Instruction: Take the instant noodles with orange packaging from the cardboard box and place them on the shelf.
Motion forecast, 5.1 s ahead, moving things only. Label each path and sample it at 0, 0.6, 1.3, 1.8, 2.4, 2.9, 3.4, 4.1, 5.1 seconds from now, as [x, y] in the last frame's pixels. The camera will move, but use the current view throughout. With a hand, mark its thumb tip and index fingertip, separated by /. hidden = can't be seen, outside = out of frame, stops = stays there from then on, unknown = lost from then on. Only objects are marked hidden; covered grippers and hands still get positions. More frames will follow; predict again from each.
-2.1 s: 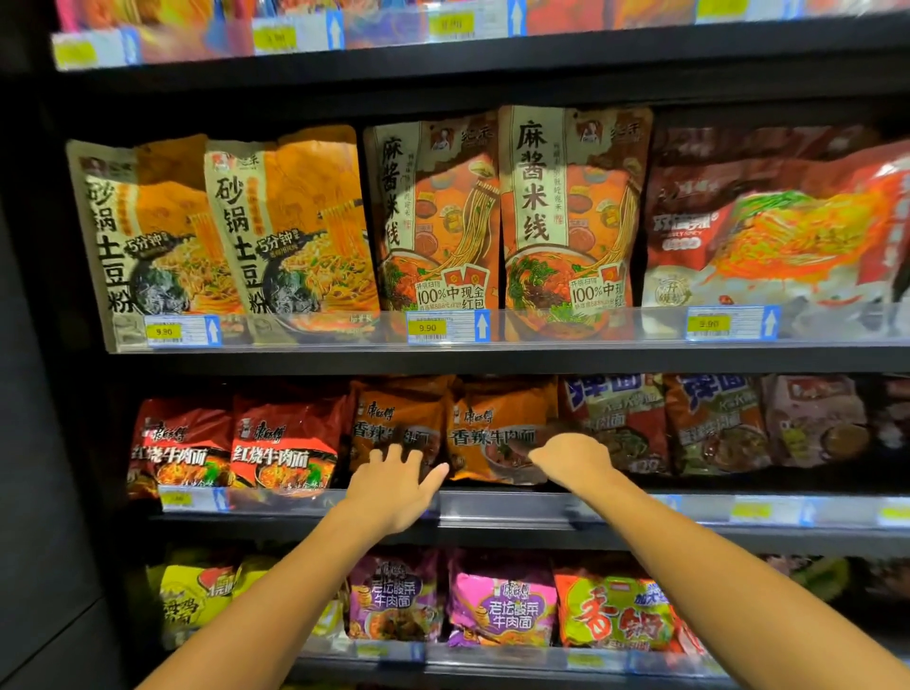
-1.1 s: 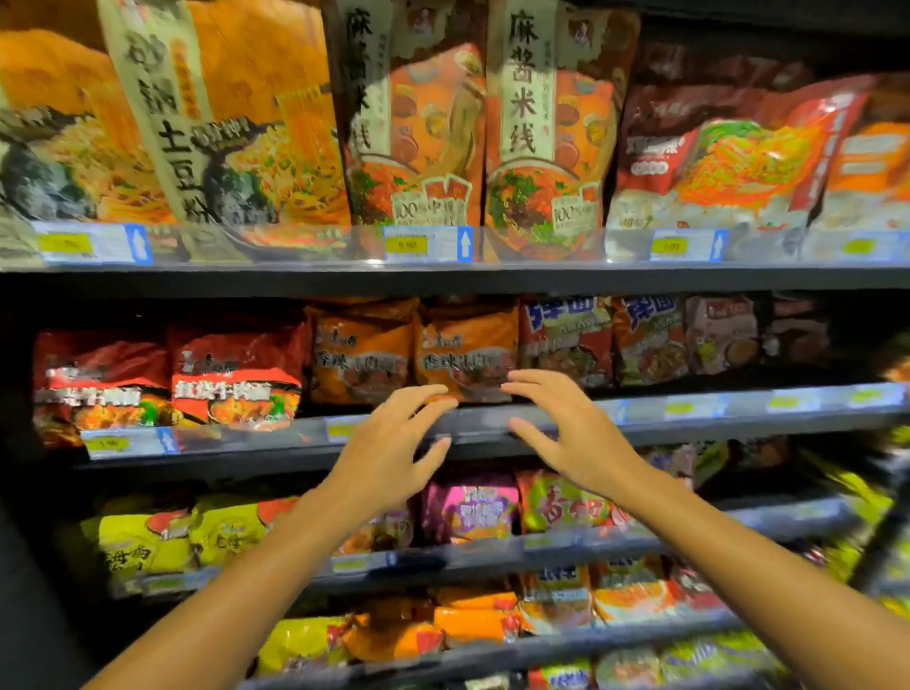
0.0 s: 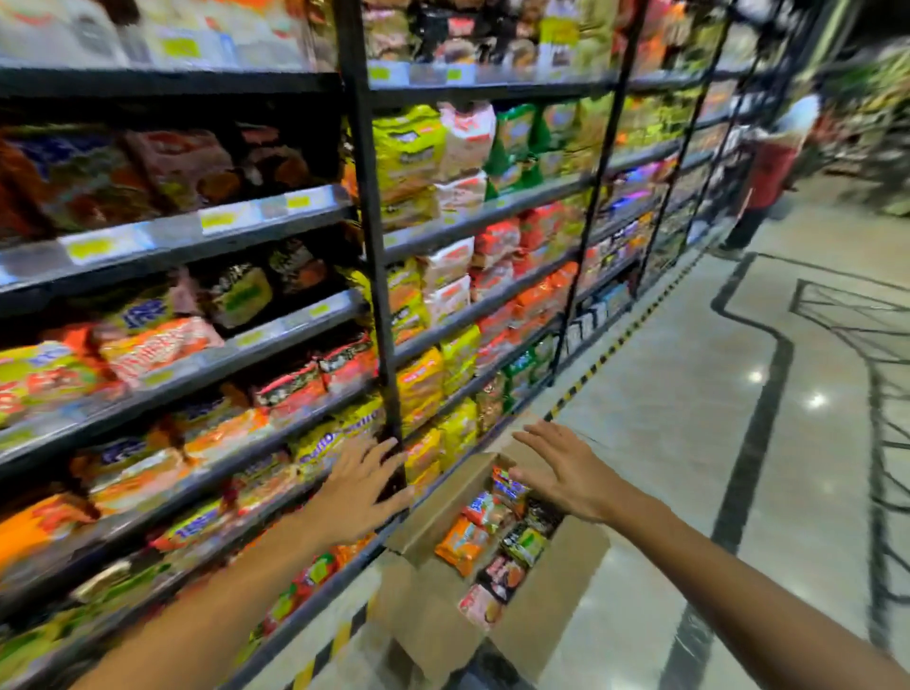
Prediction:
orange instant noodle packet: [461, 545] [461, 545] [461, 545] [461, 545] [461, 545] [465, 539] [442, 554] [434, 558] [418, 457]
orange instant noodle packet: hidden hidden hidden hidden hidden hidden [461, 534] [459, 559] [472, 427]
left hand: [413, 489]/[406, 456] [470, 470]/[451, 456] [463, 446]/[448, 449] [479, 496]/[466, 509] [470, 547]/[463, 547] [469, 534]/[463, 539] [449, 553]/[442, 553] [442, 559]/[432, 557] [431, 456]/[417, 456]
right hand: [514, 469]/[516, 431] [554, 453]/[553, 433] [519, 408]/[516, 410] [501, 456]/[498, 468] [501, 519]/[497, 516] [503, 521]/[498, 520] [476, 533]/[472, 527] [462, 554]/[467, 555] [488, 422]/[491, 419]

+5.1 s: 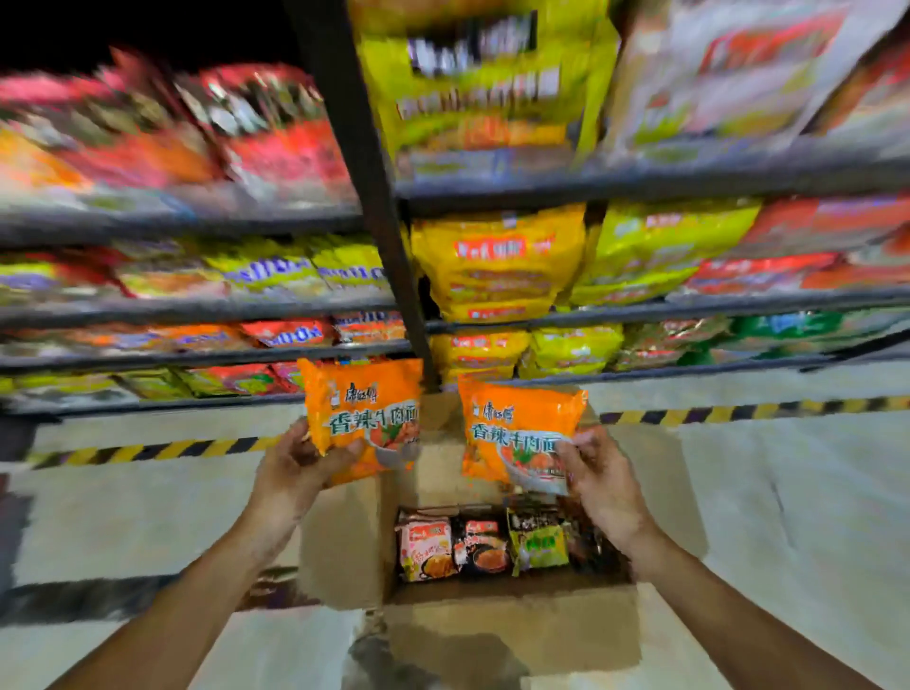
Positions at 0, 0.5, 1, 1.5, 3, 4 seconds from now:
orange instant noodle packet: [364, 417] outside hidden hidden hidden hidden
orange instant noodle packet: [520, 434] [673, 318] hidden hidden hidden hidden
left hand: [360, 452]/[350, 423] outside unknown
right hand: [560, 449]/[569, 454] [823, 342]/[859, 358] unknown

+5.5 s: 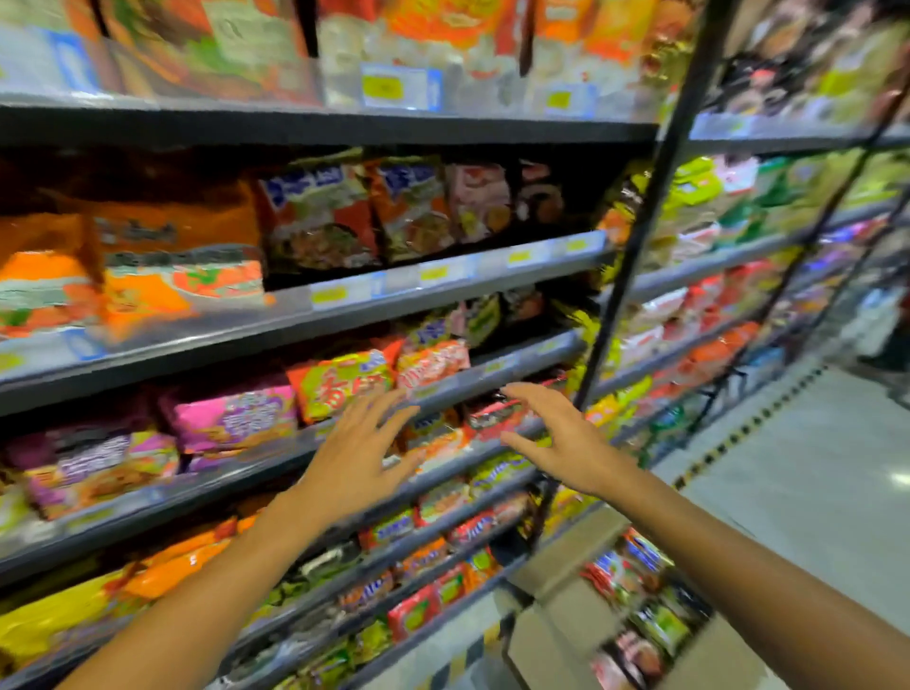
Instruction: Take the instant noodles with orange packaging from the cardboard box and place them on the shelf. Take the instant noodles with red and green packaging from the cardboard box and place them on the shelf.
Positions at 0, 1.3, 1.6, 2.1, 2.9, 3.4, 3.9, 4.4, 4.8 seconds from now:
orange and green instant noodle packet: hidden [654, 547] [654, 547] [654, 547] [654, 547] [651, 548] [655, 537] [672, 545] [677, 550]
left hand: [420, 455]/[413, 414] [774, 528]/[710, 508] [719, 507]/[693, 491] [679, 517]/[658, 528] [633, 613]/[625, 611] [640, 615]/[634, 609] [637, 594]/[631, 586] [623, 583]/[608, 584] [625, 576]/[612, 586]
right hand: [505, 434]/[505, 389] [869, 546]/[854, 521] [829, 511]/[819, 499] [742, 520]/[731, 507] [662, 585]/[668, 573] [651, 570]/[664, 571] [665, 555]/[667, 553] [680, 547]/[681, 546] [683, 549]/[685, 550]

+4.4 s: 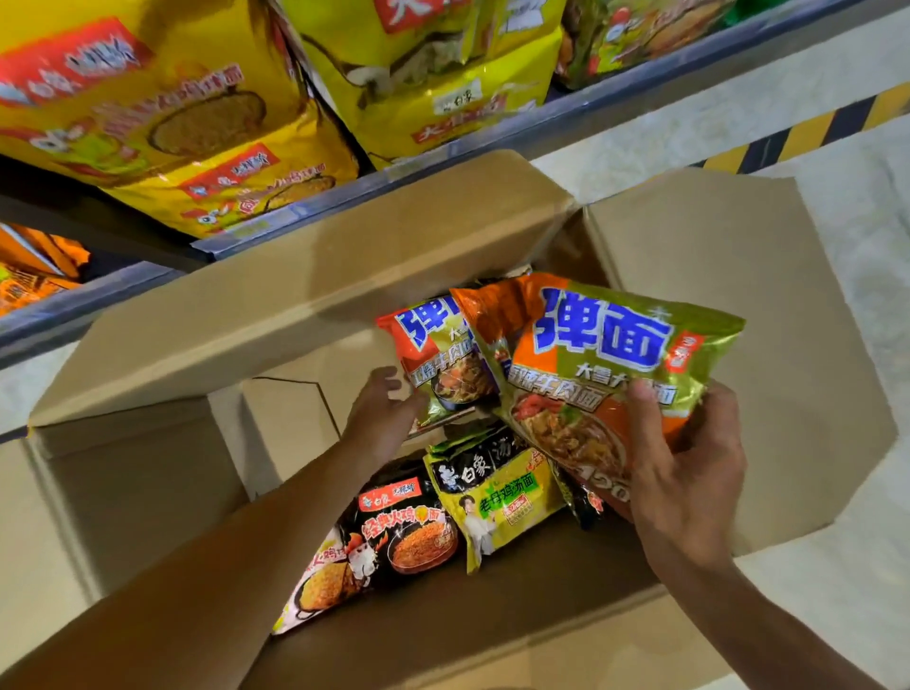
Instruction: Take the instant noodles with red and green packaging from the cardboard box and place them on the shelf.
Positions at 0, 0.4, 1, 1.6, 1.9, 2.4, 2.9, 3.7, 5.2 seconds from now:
red and green instant noodle packet: [441, 356] [442, 355] [369, 378] hidden hidden hidden hidden hidden hidden
orange and green instant noodle packet: [604, 384] [617, 404] [772, 451] hidden hidden hidden hidden hidden hidden
left hand: [427, 387]/[401, 367] [456, 364]/[418, 369] [367, 399]/[338, 376] unknown
right hand: [647, 391]/[661, 377] [658, 398]/[668, 387] [858, 455]/[868, 427] unknown

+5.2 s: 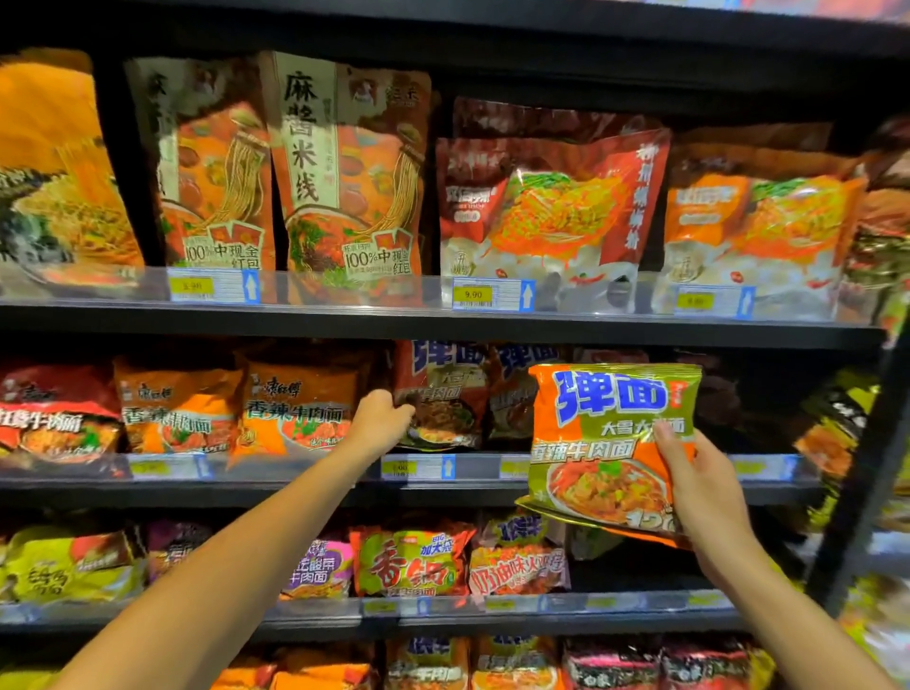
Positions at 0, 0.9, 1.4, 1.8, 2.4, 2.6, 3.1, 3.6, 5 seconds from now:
red and green instant noodle packet: [442, 394] [424, 404] stops
orange and green instant noodle packet: [611, 448] [531, 398] stops
left hand: [407, 408]/[400, 422] [449, 506]/[453, 454] [466, 542]/[484, 502] outside/[593, 659] outside outside outside outside outside
right hand: [662, 422]/[640, 427] [556, 372]/[567, 370] [585, 420]/[614, 395] outside/[731, 649] outside unknown

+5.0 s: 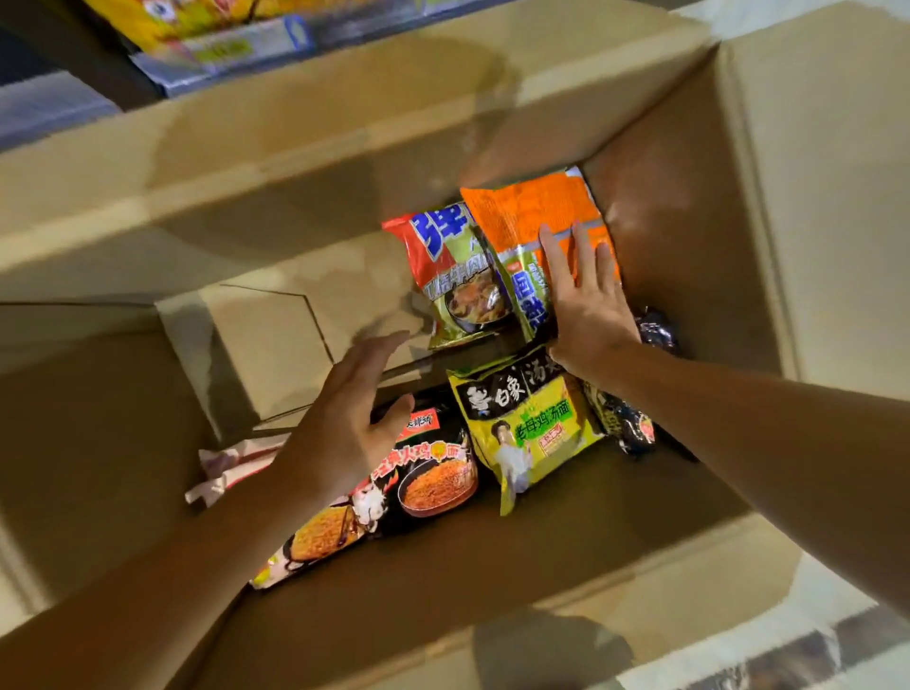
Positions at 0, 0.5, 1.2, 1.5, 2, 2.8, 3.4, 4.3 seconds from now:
red and green instant noodle packet: [452, 273] [452, 273] [475, 267] [487, 261] [216, 296] hidden hidden hidden
orange and green instant noodle packet: [540, 242] [558, 231] [618, 239] [635, 235] outside hidden hidden hidden
left hand: [412, 397]/[407, 327] [423, 390]/[420, 329] [466, 282]/[425, 275] [493, 288]/[446, 278] [177, 432]/[150, 301] unknown
right hand: [559, 343]/[554, 228] [583, 295]/[586, 211] [606, 270]/[635, 262] [630, 266]/[653, 250] outside unknown

